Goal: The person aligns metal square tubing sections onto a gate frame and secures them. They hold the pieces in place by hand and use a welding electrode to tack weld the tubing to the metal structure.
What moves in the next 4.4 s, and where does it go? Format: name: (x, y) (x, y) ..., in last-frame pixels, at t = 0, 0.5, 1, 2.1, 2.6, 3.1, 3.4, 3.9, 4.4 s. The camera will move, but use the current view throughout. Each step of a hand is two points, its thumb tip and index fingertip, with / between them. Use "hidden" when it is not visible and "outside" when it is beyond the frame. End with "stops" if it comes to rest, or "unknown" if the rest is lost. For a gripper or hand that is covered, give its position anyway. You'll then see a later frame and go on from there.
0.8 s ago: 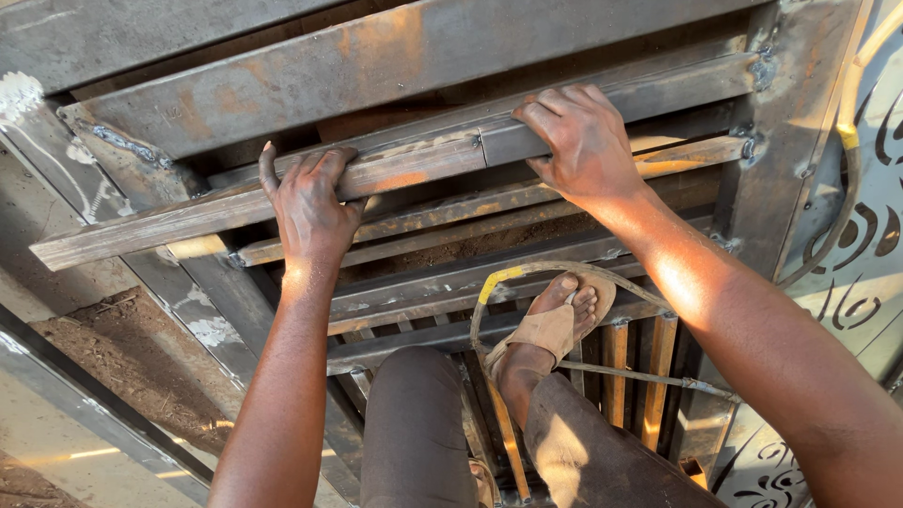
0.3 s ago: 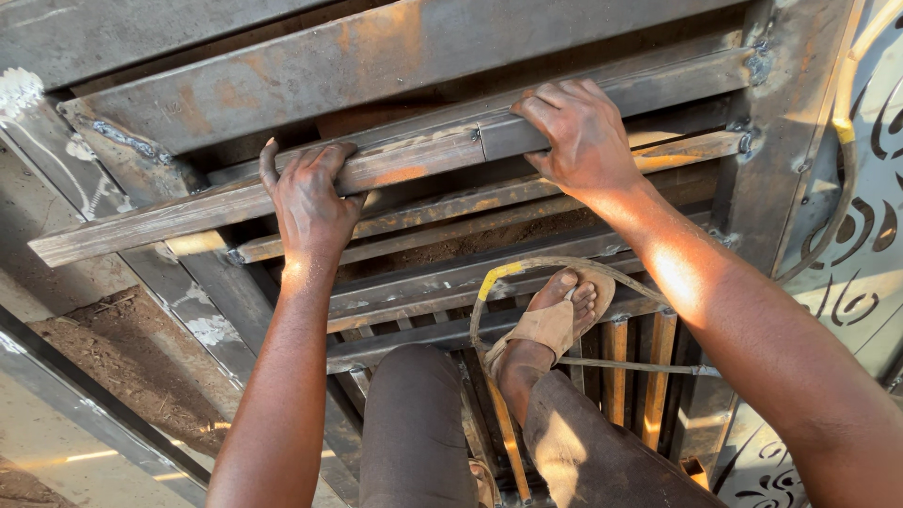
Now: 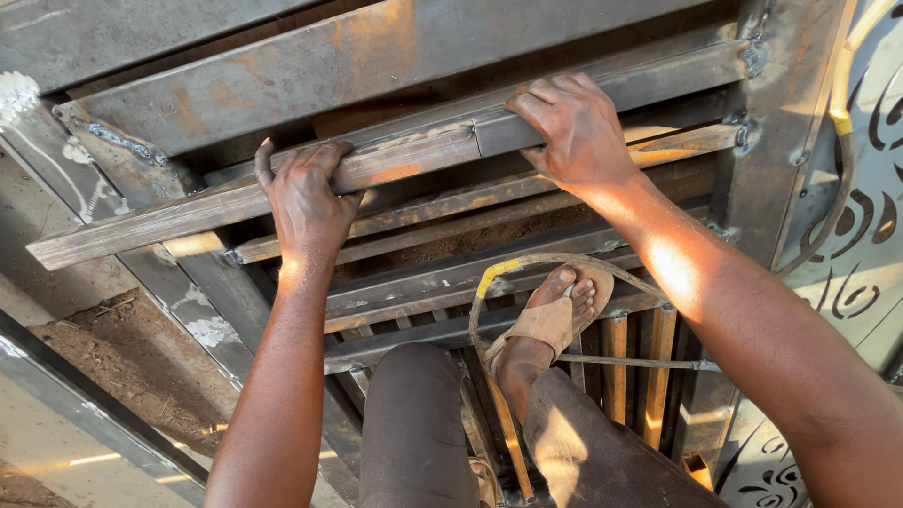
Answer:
left hand: (367, 191)/(346, 146) (417, 169)/(410, 131) stops
right hand: (525, 150)/(514, 103) (529, 145)/(516, 98) (526, 147)/(511, 99) (561, 136)/(565, 83) (565, 135)/(563, 83) (559, 139)/(560, 78) (496, 170)/(499, 95) (484, 164)/(479, 110) (481, 162)/(475, 109)

